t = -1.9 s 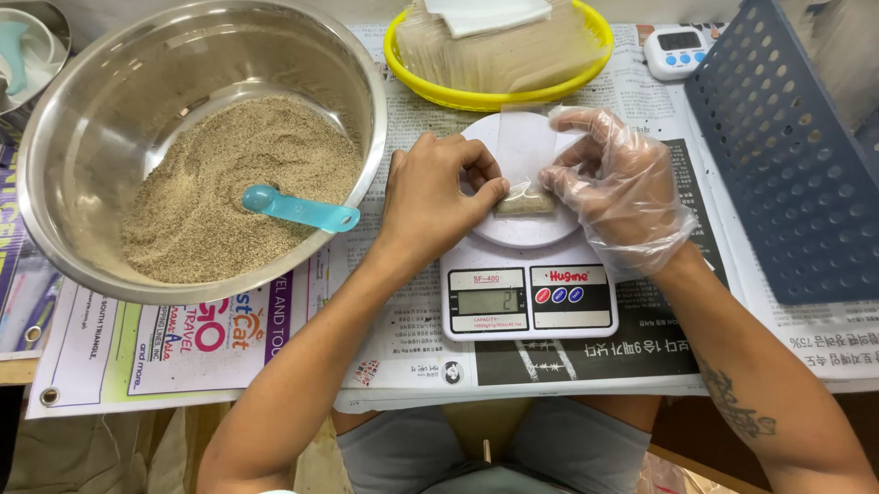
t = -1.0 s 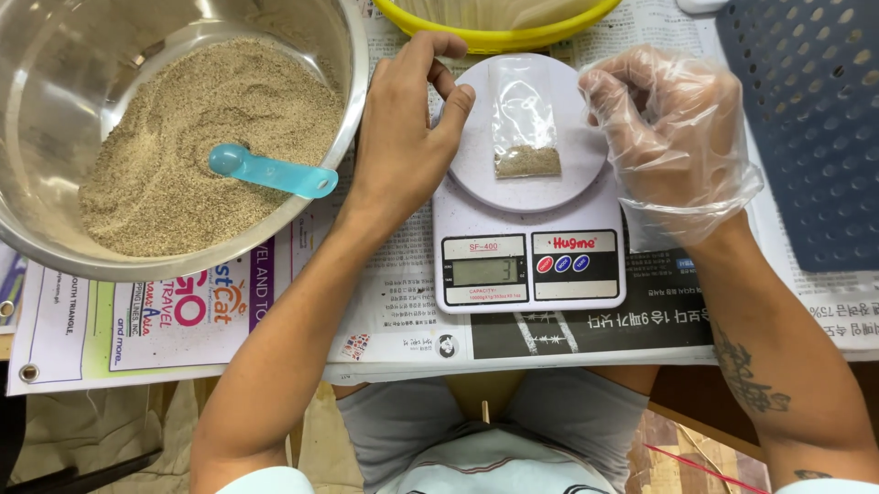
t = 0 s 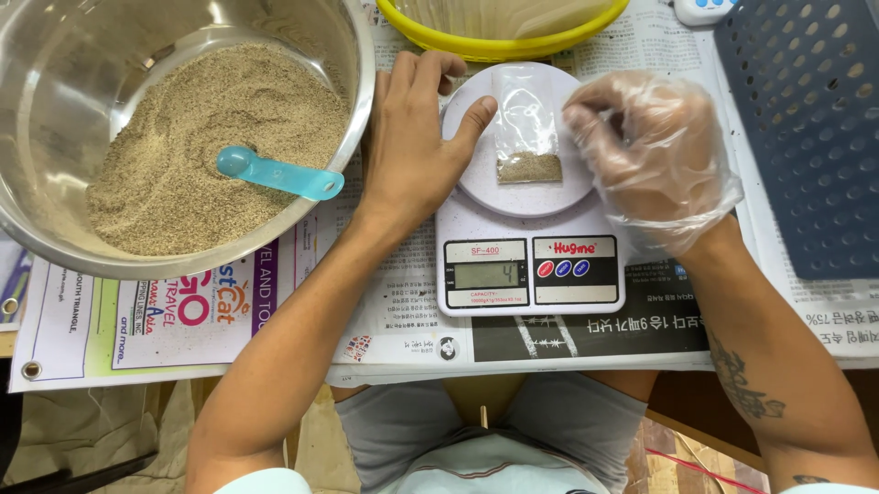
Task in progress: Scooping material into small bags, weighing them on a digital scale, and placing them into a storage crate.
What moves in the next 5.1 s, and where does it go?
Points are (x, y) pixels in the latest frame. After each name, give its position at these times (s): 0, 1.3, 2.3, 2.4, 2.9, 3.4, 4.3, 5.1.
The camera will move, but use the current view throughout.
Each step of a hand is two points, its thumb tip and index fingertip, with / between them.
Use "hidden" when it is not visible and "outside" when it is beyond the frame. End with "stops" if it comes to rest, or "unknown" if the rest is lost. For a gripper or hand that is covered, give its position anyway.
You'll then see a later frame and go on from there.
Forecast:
small clear bag of ground spice: (527, 129) (539, 115) (40, 71) (26, 55) (45, 48) (88, 74) (131, 117) (14, 56)
blue measuring spoon: (279, 174) (279, 174) (254, 152) (249, 126) outside (170, 7) (232, 79) (253, 161)
left hand: (486, 103)/(463, 81) (539, 109)/(524, 69) (43, 111)/outside (48, 111)/outside (27, 104)/(20, 72) (53, 108)/(59, 82) (63, 107)/(83, 117) (13, 94)/(15, 75)
right hand: (576, 103)/(563, 111) (556, 109)/(555, 97) (274, 149)/(238, 129) (270, 94)/(241, 94) outside outside (254, 56)/(239, 63) (275, 191)/(245, 181)

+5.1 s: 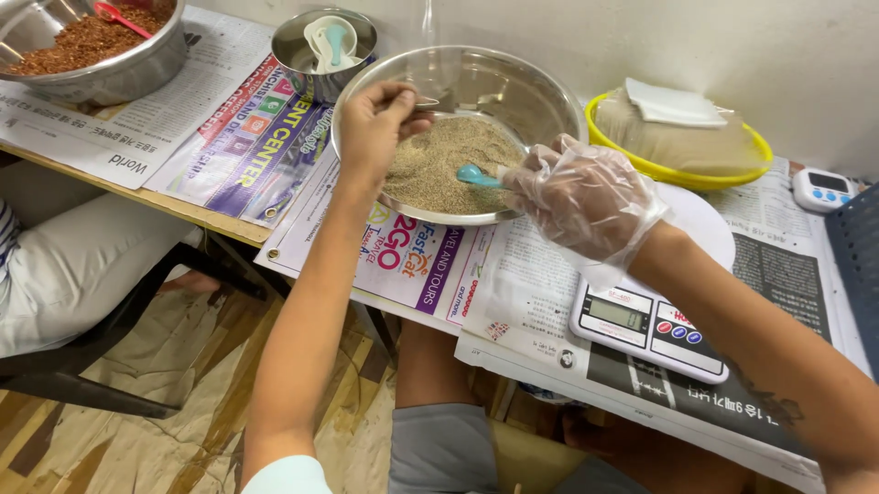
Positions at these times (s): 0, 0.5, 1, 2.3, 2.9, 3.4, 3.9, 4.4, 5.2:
small clear bag of ground spice: (431, 85) (683, 126) (748, 174) (709, 212) (697, 210) (698, 212) (686, 221) stops
left hand: (410, 100)/(418, 93) (653, 138)/(652, 135) (738, 193)/(736, 180) (700, 210)/(698, 179) (693, 203)/(694, 187) (683, 209)/(689, 182) (661, 228)/(674, 182) (679, 188)/(654, 145) (674, 177)/(653, 150)
right hand: (528, 191)/(507, 182) (698, 142)/(696, 139) (755, 180)/(755, 173) (735, 223)/(714, 211) (712, 214)/(711, 208) (704, 220)/(717, 190) (699, 226)/(721, 191) (730, 213)/(749, 189) (740, 210)/(748, 190)

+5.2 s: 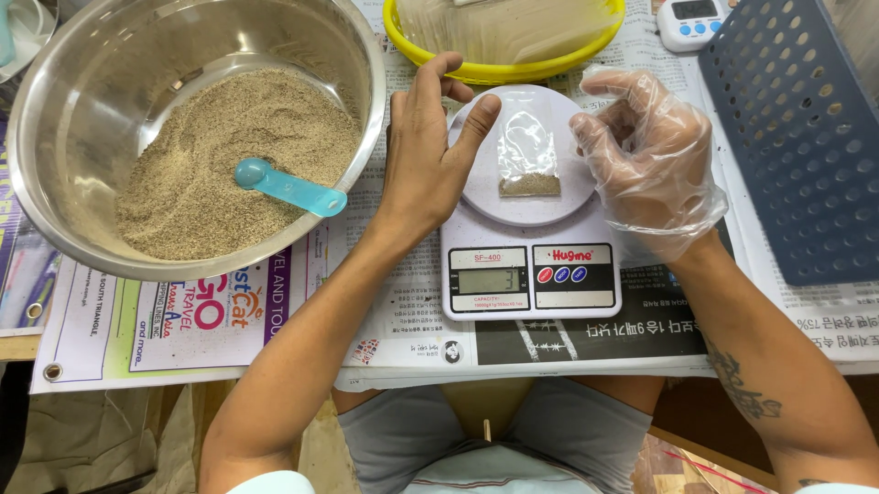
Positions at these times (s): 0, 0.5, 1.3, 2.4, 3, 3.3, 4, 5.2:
small clear bag of ground spice: (527, 147) (527, 147) (527, 147) (481, 140) (547, 149) (546, 147) outside (873, 87)
left hand: (490, 100)/(461, 62) (494, 103)/(464, 64) (518, 131)/(478, 84) (460, 125)/(453, 51) (533, 139)/(516, 82) (540, 154)/(525, 91) outside outside
right hand: (584, 117)/(587, 85) (582, 118)/(584, 94) (582, 119)/(574, 109) (558, 120)/(562, 109) (563, 129)/(562, 115) (553, 141)/(558, 128) outside (843, 143)/(847, 149)

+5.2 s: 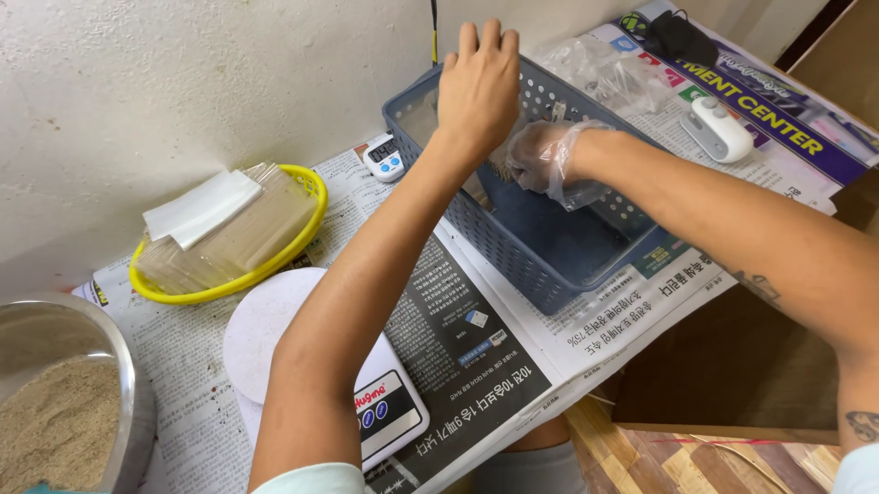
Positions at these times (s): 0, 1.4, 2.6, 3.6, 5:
small clear bag of ground spice: (505, 144) (505, 154) (505, 142) (489, 122) (490, 129)
left hand: (499, 79)/(507, 54) (526, 106)/(501, 53) (506, 88)/(504, 70) (466, 104)/(491, 67) (409, 89)/(426, 71)
right hand: (525, 177)/(532, 179) (527, 177)/(528, 177) (521, 180)/(526, 178) (506, 154)/(459, 154) (538, 186)/(537, 176)

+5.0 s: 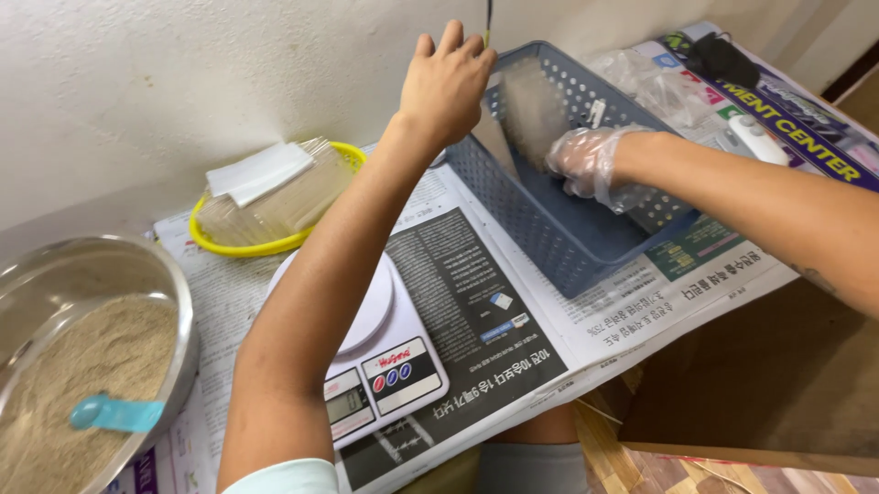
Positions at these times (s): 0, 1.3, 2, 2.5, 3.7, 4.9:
small clear empty plastic bag: hidden (312, 179) (313, 250) (294, 259) (271, 299) (275, 326)
left hand: (463, 82)/(481, 66) (279, 158)/(296, 165) (324, 264)/(285, 222) (285, 258)/(270, 269) (275, 301)/(251, 314) (278, 319)/(267, 312)
right hand: (574, 188)/(575, 178) (404, 206)/(393, 205) (353, 245)/(353, 235) (319, 286)/(323, 260) (273, 297)/(274, 271) (276, 353)/(249, 336)

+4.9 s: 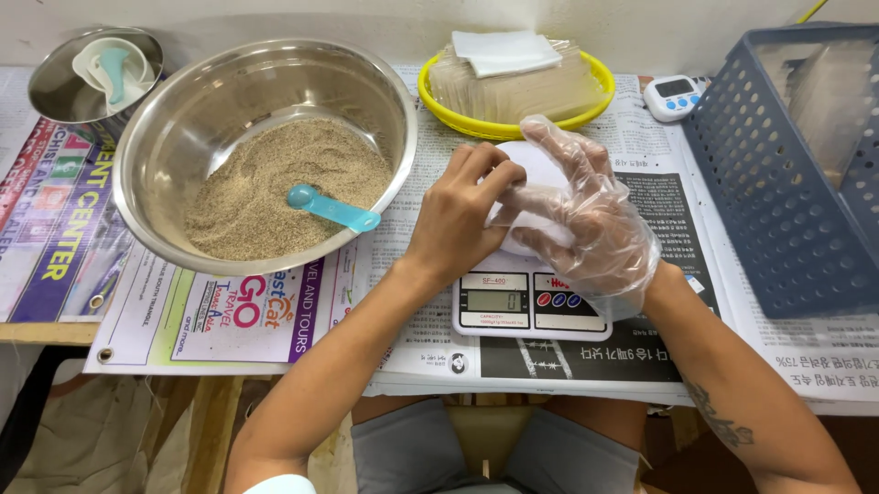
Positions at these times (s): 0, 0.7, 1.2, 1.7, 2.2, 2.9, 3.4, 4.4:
blue measuring spoon: (332, 209) (332, 209) (309, 188) (321, 77) (359, 125) (405, 158) (386, 105) (205, 123)
small clear empty plastic bag: (519, 200) (217, 104) (199, 110) (182, 100) (195, 113) (214, 123) stops
left hand: (510, 197)/(515, 184) (266, 87)/(221, 78) (193, 114)/(177, 108) (187, 102)/(167, 99) (200, 120)/(179, 113) (245, 149)/(205, 131) (251, 159)/(210, 140) (250, 159)/(205, 150)
right hand: (510, 225)/(509, 195) (404, 254)/(375, 186) (307, 173)/(376, 191) (338, 39)/(363, 70) (345, 94)/(357, 109) (417, 121)/(404, 126) (411, 74)/(397, 87) (206, 84)/(211, 100)

